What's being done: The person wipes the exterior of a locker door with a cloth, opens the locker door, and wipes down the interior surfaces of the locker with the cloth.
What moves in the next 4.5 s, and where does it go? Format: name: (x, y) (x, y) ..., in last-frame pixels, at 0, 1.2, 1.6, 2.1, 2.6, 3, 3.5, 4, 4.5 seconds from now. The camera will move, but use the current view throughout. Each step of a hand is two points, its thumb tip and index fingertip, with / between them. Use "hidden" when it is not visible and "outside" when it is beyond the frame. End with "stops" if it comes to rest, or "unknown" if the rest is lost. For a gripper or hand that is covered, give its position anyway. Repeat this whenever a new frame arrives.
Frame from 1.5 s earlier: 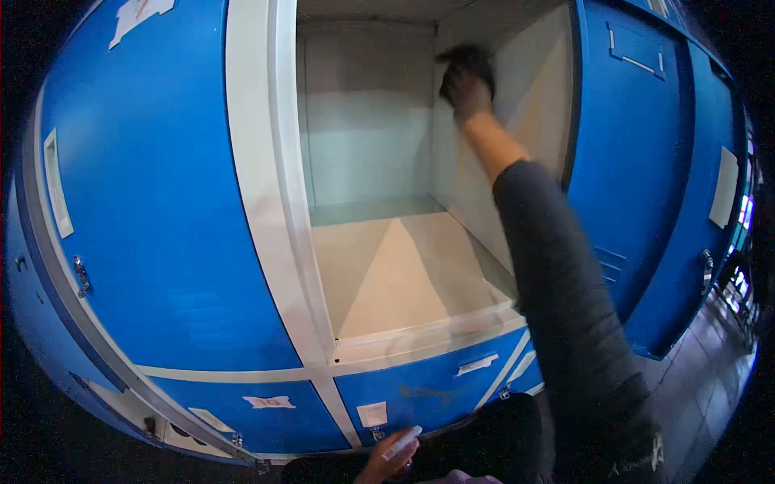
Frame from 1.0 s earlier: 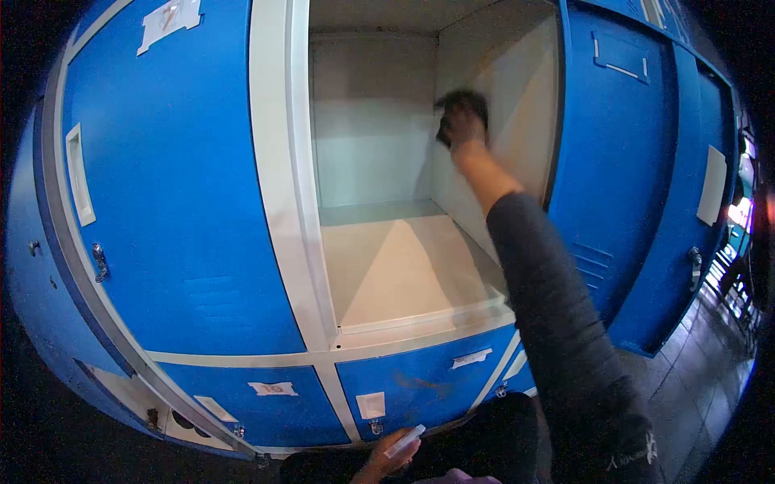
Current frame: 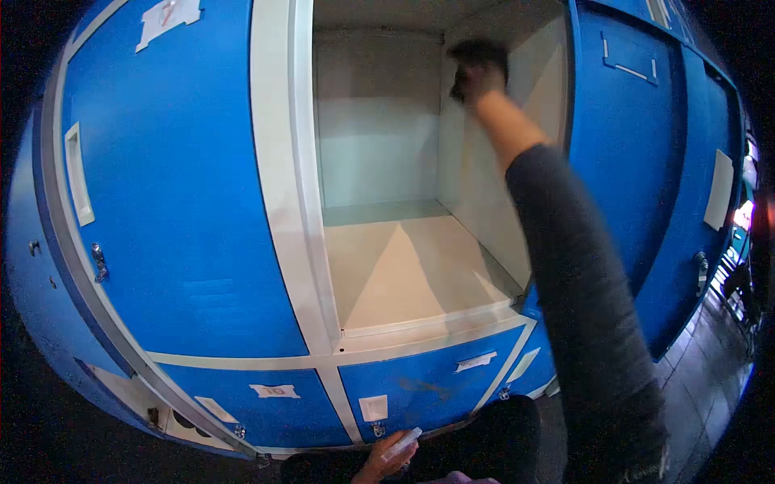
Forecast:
dark cleaning cloth: (480, 60) (462, 47) (446, 143) (483, 40) (469, 138) (482, 105) (512, 90) (513, 88) (507, 166)
left hand: (414, 444)/(414, 437) (407, 434)/(409, 425) (396, 432)/(401, 446) (413, 445)/(414, 437) (415, 445)/(416, 437) (419, 449)/(419, 441) (417, 451)/(418, 441) (425, 457)/(424, 446) (419, 458)/(420, 447)
right hand: (465, 86)/(461, 66) (458, 60)/(457, 44) (441, 163)/(439, 139) (459, 51)/(467, 32) (457, 169)/(455, 139) (477, 121)/(472, 102) (521, 84)/(509, 71) (506, 129)/(502, 101) (505, 217)/(495, 186)

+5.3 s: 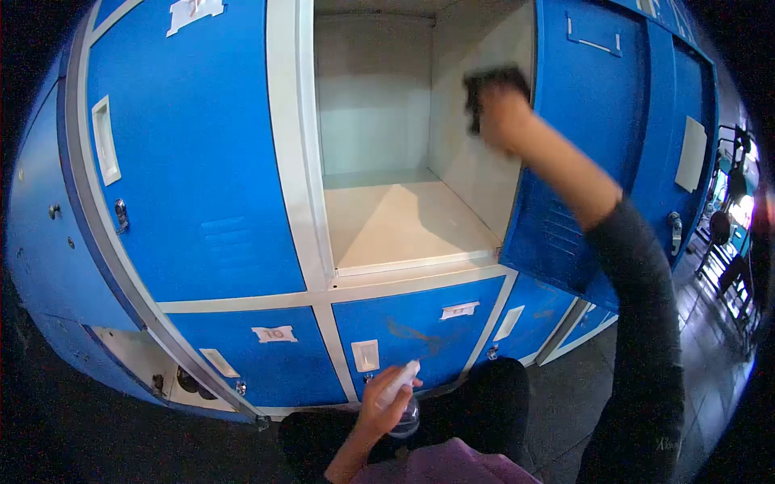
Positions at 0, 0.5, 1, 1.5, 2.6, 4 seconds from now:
dark cleaning cloth: (494, 90) (484, 264) (484, 324) (594, 237) (522, 24) (506, 110)
clear spray bottle with white trigger: (401, 407) (422, 302) (413, 232) (381, 330) (391, 434) (388, 436)
left hand: (413, 383)/(415, 369) (432, 188)/(425, 171) (417, 96)/(411, 112) (420, 273)/(417, 229) (419, 419)/(424, 399) (417, 421)/(420, 400)
right hand: (486, 123)/(490, 107) (494, 299)/(482, 276) (514, 331)/(493, 318) (637, 269)/(618, 225) (512, 66)/(511, 43) (498, 139)/(500, 133)

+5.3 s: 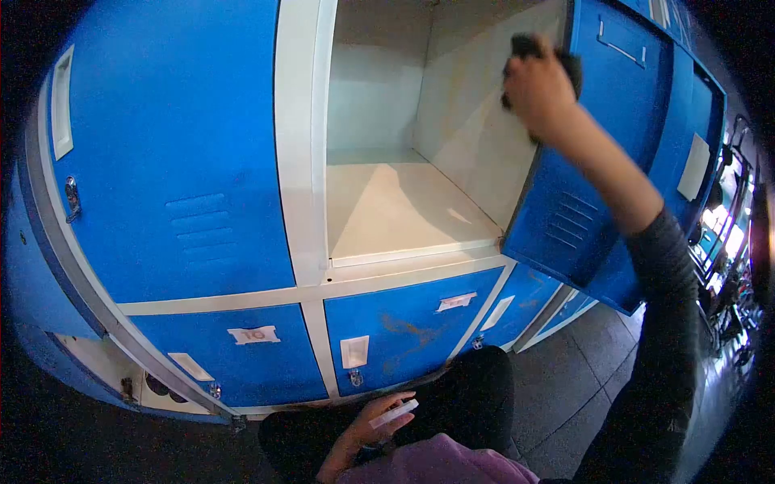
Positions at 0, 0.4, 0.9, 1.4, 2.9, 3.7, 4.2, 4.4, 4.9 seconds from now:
dark cleaning cloth: (540, 65) (515, 100) (529, 27) (497, 26) (503, 93) (497, 122) (527, 35) (504, 114) (541, 23)
right hand: (519, 91)/(523, 89) (502, 123)/(509, 118) (514, 48)/(515, 24) (472, 64)/(472, 39) (494, 124)/(495, 113) (484, 156)/(480, 143) (499, 67)/(499, 51) (481, 146)/(481, 133) (510, 55)/(512, 37)

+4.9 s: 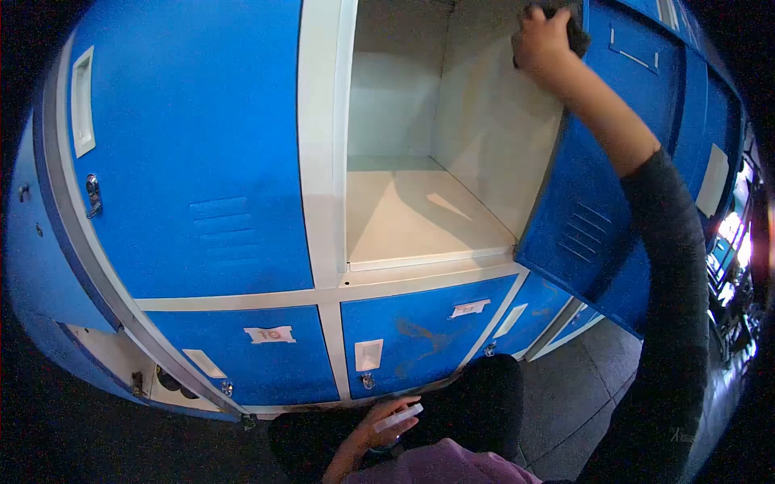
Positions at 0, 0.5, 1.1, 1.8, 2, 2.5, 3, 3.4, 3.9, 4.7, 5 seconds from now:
dark cleaning cloth: (552, 31) (503, 161) (508, 68) (542, 9) (536, 59) (508, 268) (553, 332) (557, 332) (597, 12) (502, 116) (506, 86)
clear spray bottle with white trigger: (386, 439) (386, 442) (386, 438) (388, 442) (385, 441) (401, 416) (472, 235) (466, 236) (414, 392) (375, 438) (373, 440)
left hand: (416, 420)/(418, 400) (416, 423)/(417, 401) (417, 420)/(418, 399) (418, 424)/(418, 403) (409, 423)/(408, 401) (422, 383)/(413, 339) (472, 103)/(445, 100) (469, 107)/(445, 110) (457, 356)/(457, 305) (406, 420)/(407, 394) (401, 422)/(401, 396)
right hand: (523, 65)/(524, 46) (487, 190)/(483, 175) (503, 104)/(503, 96) (526, 52)/(529, 23) (515, 84)/(520, 69) (526, 283)/(507, 259) (572, 340)/(558, 320) (576, 341)/(563, 319) (601, 69)/(578, 12) (515, 154)/(501, 124) (513, 147)/(497, 115)

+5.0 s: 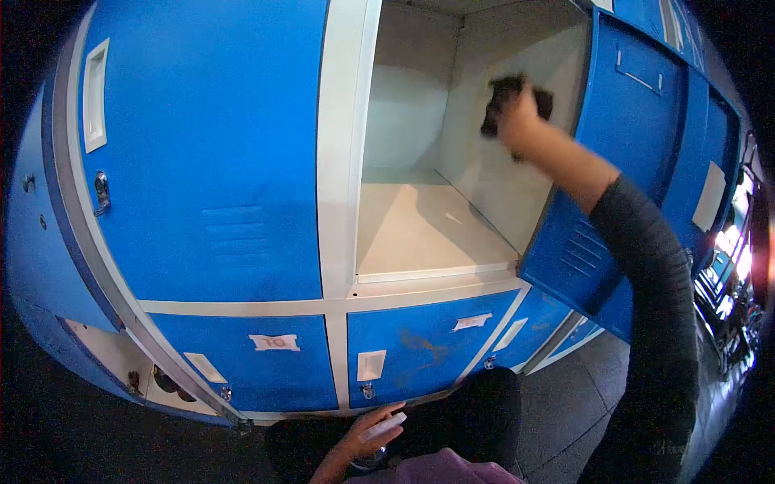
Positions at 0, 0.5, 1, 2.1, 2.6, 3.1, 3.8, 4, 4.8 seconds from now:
dark cleaning cloth: (513, 104) (500, 56) (483, 97) (523, 29) (479, 138) (517, 39) (503, 77) (527, 34) (517, 39)
right hand: (518, 164)/(503, 132) (482, 71)/(487, 53) (472, 105)/(466, 86) (494, 38)/(516, 5) (460, 136)/(464, 124) (494, 40)/(506, 28) (483, 89)/(488, 75) (503, 40)/(517, 20) (495, 48)/(503, 35)

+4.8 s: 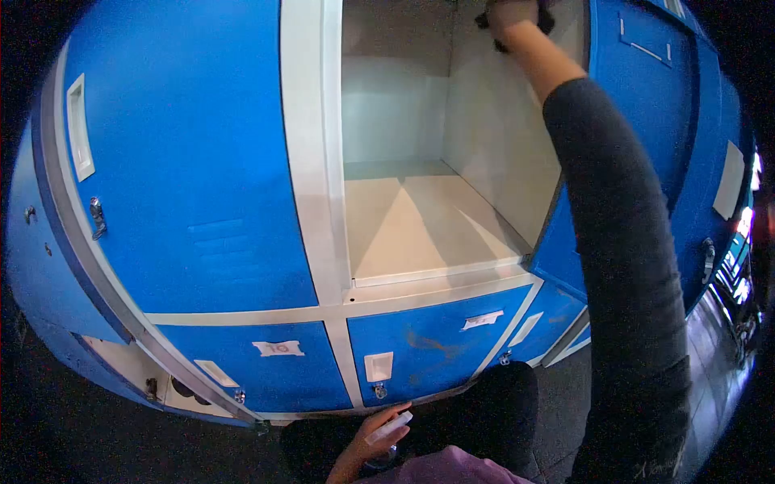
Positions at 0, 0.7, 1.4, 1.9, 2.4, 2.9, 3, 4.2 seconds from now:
dark cleaning cloth: (513, 17) (472, 131) (474, 114) (502, 23) (482, 151) (510, 32) (508, 39) (475, 135)
right hand: (491, 28)/(498, 13) (460, 136)/(460, 125) (454, 120)/(458, 111) (483, 35)/(488, 18) (453, 153)/(457, 147) (492, 43)/(496, 21) (482, 57)/(492, 26) (457, 138)/(457, 124)

